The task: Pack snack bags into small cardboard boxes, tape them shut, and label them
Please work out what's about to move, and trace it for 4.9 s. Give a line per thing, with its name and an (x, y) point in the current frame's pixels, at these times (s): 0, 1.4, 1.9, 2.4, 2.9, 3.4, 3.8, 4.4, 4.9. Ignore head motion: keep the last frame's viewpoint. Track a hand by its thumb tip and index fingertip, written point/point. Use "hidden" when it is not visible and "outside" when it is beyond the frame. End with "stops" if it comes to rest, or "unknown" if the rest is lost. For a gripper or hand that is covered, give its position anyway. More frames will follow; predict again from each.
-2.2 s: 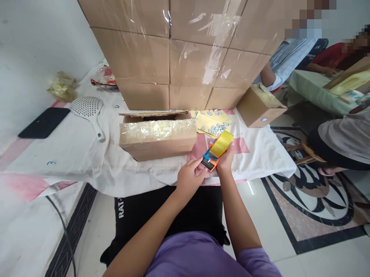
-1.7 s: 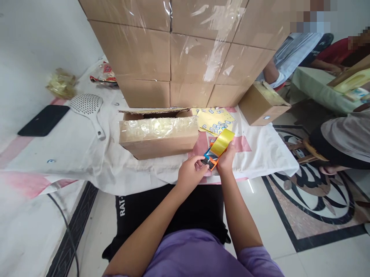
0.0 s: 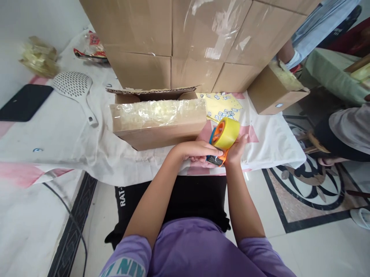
strip of clear tape: hidden hidden hidden hidden hidden (215, 167) (215, 175) (213, 182) (210, 187)
left hand: (226, 154)/(218, 162) (213, 148)/(228, 156) (216, 158)/(226, 160) (216, 161)/(226, 162) (214, 164)/(225, 164) (219, 173)/(224, 170) (219, 181)/(222, 178) (217, 193)/(217, 190) (218, 201)/(215, 195)
right hand: (248, 131)/(225, 127) (240, 132)/(225, 143) unknown

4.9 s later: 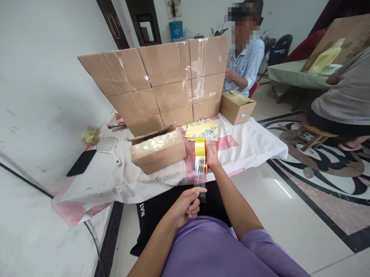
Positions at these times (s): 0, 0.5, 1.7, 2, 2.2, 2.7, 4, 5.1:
tape dispenser with yellow tape roll: (201, 155) (201, 155) (200, 155) (199, 154) (198, 154) (193, 158) (201, 163) (186, 217)
strip of clear tape: (200, 185) (201, 188) (198, 182) (197, 183) (197, 185) (192, 184) (192, 200) (179, 202)
left hand: (202, 190)/(206, 191) (203, 194)/(205, 195) (197, 193)/(201, 193) (199, 192)/(201, 190) (198, 192)/(196, 185) (193, 190)/(197, 195) (191, 208)/(198, 213) (191, 222)/(195, 228)
right hand: (206, 141)/(204, 151) (206, 141)/(205, 151) (206, 141)/(204, 151) (206, 142)/(200, 150) (196, 151)/(197, 149) (194, 152)/(194, 148) (207, 159)/(203, 147) (208, 184)/(192, 195)

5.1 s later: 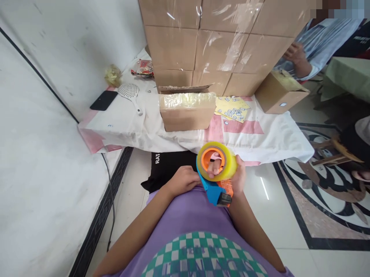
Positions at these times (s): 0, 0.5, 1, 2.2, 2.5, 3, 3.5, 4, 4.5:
tape dispenser with yellow tape roll: (217, 172) (256, 176) (293, 180) (261, 117) stops
strip of clear tape: (196, 163) (189, 162) (165, 166) (191, 144) (195, 140) (228, 119) (181, 88) (181, 92) (184, 97)
left hand: (204, 181)/(203, 187) (187, 167)/(191, 171) (165, 165)/(170, 165) (193, 148)/(192, 153) (198, 145)/(198, 152) (169, 128)/(172, 122) (175, 103)/(177, 87) (174, 108)/(185, 99) (176, 110)/(188, 106)

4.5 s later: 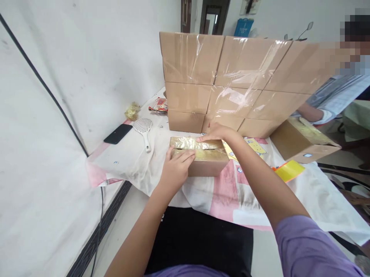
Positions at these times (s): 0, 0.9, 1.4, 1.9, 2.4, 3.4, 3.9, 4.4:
small cardboard box with taped flaps: (198, 156) (197, 155) (194, 154) (190, 156) (188, 156) (192, 153) stops
left hand: (183, 161)/(197, 157) (199, 165)/(204, 157) (196, 165)/(200, 159) (195, 167)/(198, 163) (194, 168)/(198, 164) (196, 166)/(199, 162) (247, 159)/(249, 153) (245, 163)/(254, 163)
right hand: (197, 143)/(204, 128) (195, 136)/(202, 139) (228, 131)/(230, 133) (262, 154)/(254, 151) (250, 162)/(253, 159) (264, 146)/(262, 150) (256, 154)/(254, 163) (269, 161)/(260, 164)

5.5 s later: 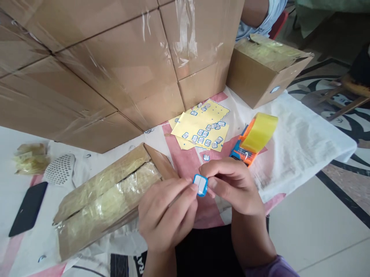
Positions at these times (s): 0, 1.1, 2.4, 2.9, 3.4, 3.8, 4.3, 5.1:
small cardboard box with taped flaps: (113, 202) (113, 202) (113, 202) (113, 202) (113, 202) (113, 202) (127, 200) (120, 208)
strip of clear tape: (107, 189) (107, 189) (107, 189) (107, 189) (107, 189) (107, 189) (122, 189) (114, 202)
small blue-bordered white label: (200, 185) (189, 186) (110, 240) (103, 244) outside (170, 227) (175, 188) (161, 206)
left hand: (189, 190)/(196, 188) (166, 187)/(174, 189) (103, 240)/(103, 235) (104, 246)/(89, 237) outside (126, 253)/(113, 231) (104, 208)/(114, 180) (97, 212)/(108, 189)
right hand: (205, 180)/(204, 191) (197, 192)/(204, 204) (195, 121)/(201, 118) (111, 270)/(116, 256) outside (174, 227)/(177, 222) (183, 186)/(179, 191) (165, 202)/(162, 206)

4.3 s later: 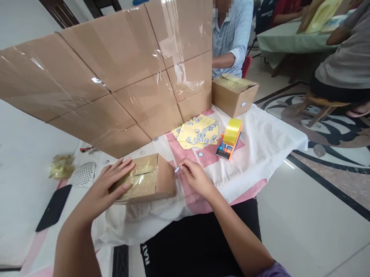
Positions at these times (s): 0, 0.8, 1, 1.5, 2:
strip of clear tape: (140, 171) (136, 178) stops
small blue-bordered white label: (177, 169) (167, 184) stops
right hand: (182, 167)/(180, 171) (170, 182)/(168, 184) (168, 182)/(168, 183) (167, 189)/(164, 181) (169, 191)/(165, 183)

